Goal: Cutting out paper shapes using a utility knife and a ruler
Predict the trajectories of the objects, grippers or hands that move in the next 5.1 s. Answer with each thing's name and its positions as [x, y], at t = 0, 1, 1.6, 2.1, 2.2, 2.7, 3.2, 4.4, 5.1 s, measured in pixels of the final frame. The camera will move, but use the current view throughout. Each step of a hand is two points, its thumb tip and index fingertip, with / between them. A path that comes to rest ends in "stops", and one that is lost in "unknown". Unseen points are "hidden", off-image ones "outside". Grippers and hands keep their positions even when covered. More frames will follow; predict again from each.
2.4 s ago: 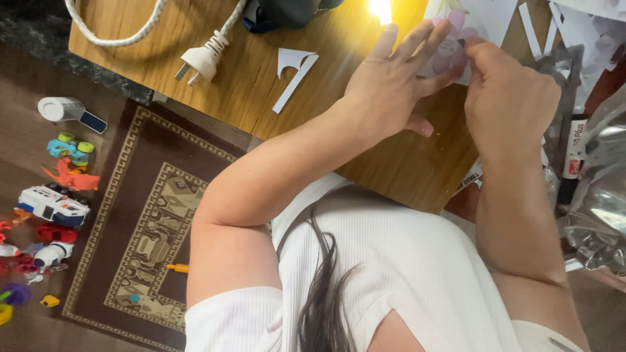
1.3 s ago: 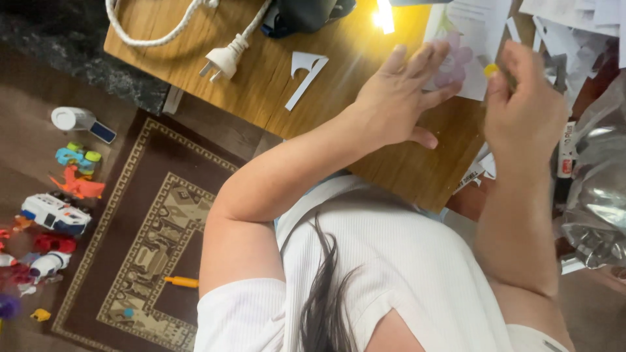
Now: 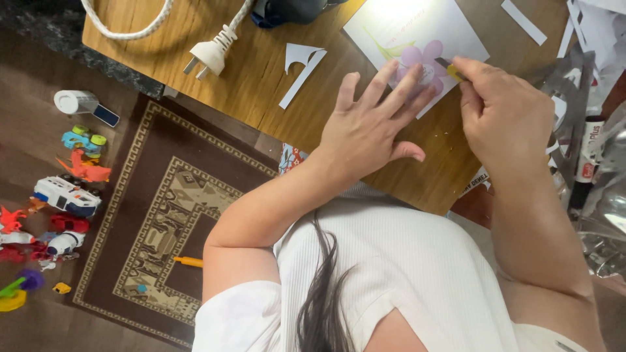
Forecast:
white card with purple flower: [416, 41] [417, 45] [417, 45] [425, 62] [425, 78] [385, 107] [383, 91] [384, 97] [384, 88]
yellow utility knife: [456, 72] [446, 102] [485, 68] [508, 67] [509, 79] [476, 120] [427, 174] [410, 167] [452, 150]
small printed paper circle: [426, 73] [426, 75] [426, 75] [425, 102] [427, 119] [400, 154] [396, 142] [405, 136] [572, 62]
left hand: [434, 160]/[433, 85] [418, 163]/[426, 108] [411, 165]/[423, 111] [413, 171]/[426, 109] [396, 159]/[350, 85] [390, 178]/[386, 133] [386, 148]/[391, 132] [388, 126]/[404, 108] [384, 114]/[394, 103]
right hand: [472, 82]/[458, 59] [449, 87]/[445, 79] [485, 67]/[479, 30] [469, 75]/[478, 80] [473, 89]/[479, 93] [436, 121]/[443, 123] [385, 177]/[417, 133] [408, 141]/[410, 129] unknown

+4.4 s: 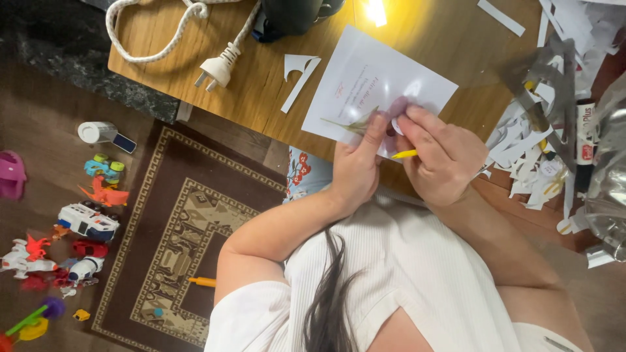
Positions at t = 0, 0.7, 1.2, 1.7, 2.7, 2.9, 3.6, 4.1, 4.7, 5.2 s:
white card with purple flower: [377, 94] [375, 85] [376, 86] [403, 64] [402, 33] stops
yellow utility knife: [406, 154] [444, 135] [470, 121] [482, 48] [435, 47] [433, 47] [431, 46] [430, 47] [431, 49] [513, 42]
small printed paper circle: [398, 125] [553, 49] stops
left hand: [381, 118]/[396, 102] [376, 107]/[386, 98] [382, 115]/[389, 100] [396, 160]/[384, 161] [401, 137]/[419, 70] stops

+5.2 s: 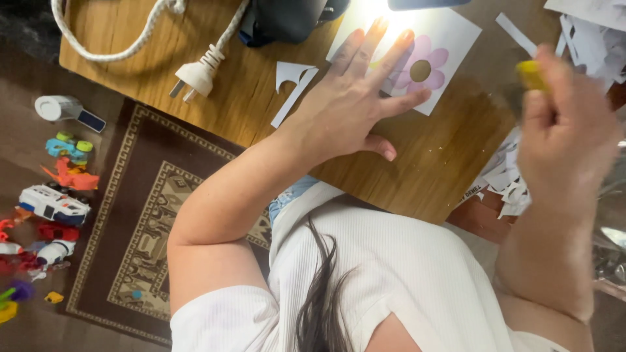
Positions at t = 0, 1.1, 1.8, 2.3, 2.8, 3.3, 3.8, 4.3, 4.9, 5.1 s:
white card with purple flower: [411, 45] [403, 60] [392, 62] stops
yellow utility knife: [532, 76] [496, 87] [438, 79] [435, 78] [435, 78] [433, 80] [433, 82] [436, 102] [467, 103] [443, 98]
left hand: [395, 162]/[430, 93] [383, 156]/[410, 102] [378, 122]/[399, 99] [363, 99]/[399, 99] [363, 102]/[404, 99] [360, 103]/[405, 99] [362, 101]/[404, 99] [365, 102]/[403, 101] [383, 109]/[402, 73] [387, 116]/[405, 69]
right hand: [544, 90]/[544, 55] [505, 98]/[496, 74] [481, 93]/[446, 77] [481, 96]/[444, 78] [479, 91]/[443, 80] [472, 100]/[441, 85] [464, 117]/[439, 88] [454, 142]/[444, 109] [481, 111]/[470, 89] [469, 98]/[445, 88]

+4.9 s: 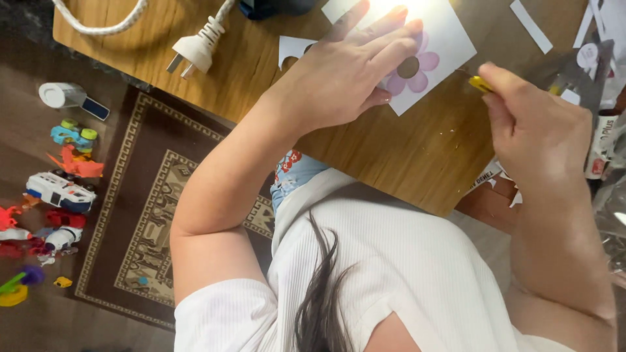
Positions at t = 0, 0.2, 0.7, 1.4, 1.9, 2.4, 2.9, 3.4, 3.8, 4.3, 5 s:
yellow utility knife: [480, 84] [455, 78] [447, 73] [445, 73] [444, 75] [447, 73] [471, 70] [462, 77] [454, 80] [452, 79] [447, 76]
left hand: [391, 91]/[412, 50] [395, 97]/[415, 44] [400, 94]/[425, 43] [403, 99]/[420, 27] [402, 101]/[422, 27] [401, 98]/[424, 24] [402, 96]/[424, 27] [414, 91]/[424, 30] stops
right hand: [495, 92]/[484, 68] [483, 78]/[457, 68] [489, 64]/[458, 70] [483, 63]/[455, 72] [480, 66]/[453, 71] [510, 67]/[459, 65] [535, 84]/[486, 65] [476, 90]/[469, 70] [479, 91]/[459, 74] [483, 91]/[460, 78] [482, 96]/[454, 83]

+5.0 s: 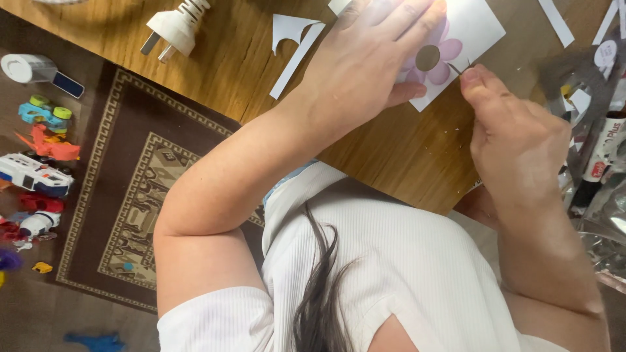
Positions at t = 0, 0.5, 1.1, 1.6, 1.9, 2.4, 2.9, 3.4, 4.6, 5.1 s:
yellow utility knife: [458, 72] [460, 80] [504, 116] [578, 130] [485, 89] [458, 85] [456, 85] [456, 84] [469, 90] [550, 95]
left hand: [424, 93]/[439, 15] [423, 93]/[439, 12] [422, 95]/[445, 19] [421, 71]/[446, 14] [419, 66]/[445, 15] [430, 64]/[445, 14] [428, 65]/[446, 9] [429, 66]/[445, 9] [418, 67]/[440, 11] [435, 52]/[442, 4]
right hand: [493, 97]/[465, 81] [486, 125]/[465, 90] [499, 122]/[508, 89] [548, 115]/[579, 92] [496, 98]/[497, 74] [486, 98]/[464, 85] [487, 98]/[463, 83] [488, 104]/[462, 83] [510, 111]/[477, 90] [557, 109]/[564, 75]

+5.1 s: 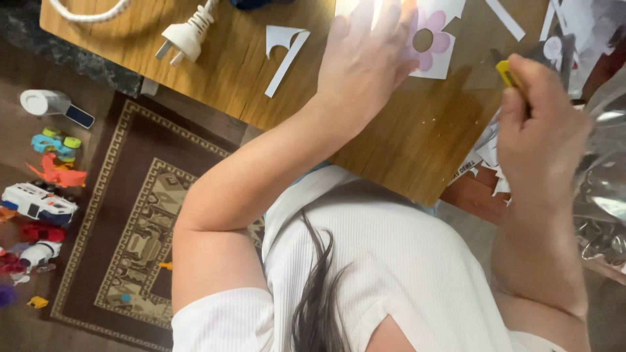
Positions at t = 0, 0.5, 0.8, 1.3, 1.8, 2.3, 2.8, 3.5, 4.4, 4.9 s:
white card with purple flower: [406, 20] [415, 11] [415, 11] [415, 11] [415, 11] [415, 11] [415, 11] [415, 11] [415, 11] [417, 4]
yellow utility knife: [509, 76] [462, 67] [455, 64] [453, 64] [446, 56] [447, 61] [448, 75] [459, 97] [503, 64] [486, 54]
left hand: [409, 50]/[408, 7] [418, 48]/outside [415, 51]/outside [413, 54]/outside [414, 56]/[407, 10] [415, 55]/[401, 25] [413, 53]/[403, 25] [410, 47]/[418, 1] [405, 53]/outside [421, 72]/outside
right hand: [517, 88]/[517, 58] [472, 83]/[467, 56] [467, 83]/[463, 56] [468, 87]/[460, 57] [468, 96]/[454, 62] [461, 101]/[453, 71] [463, 111]/[454, 88] [464, 108]/[477, 61] [481, 73]/[481, 56] [443, 78]/[461, 43]

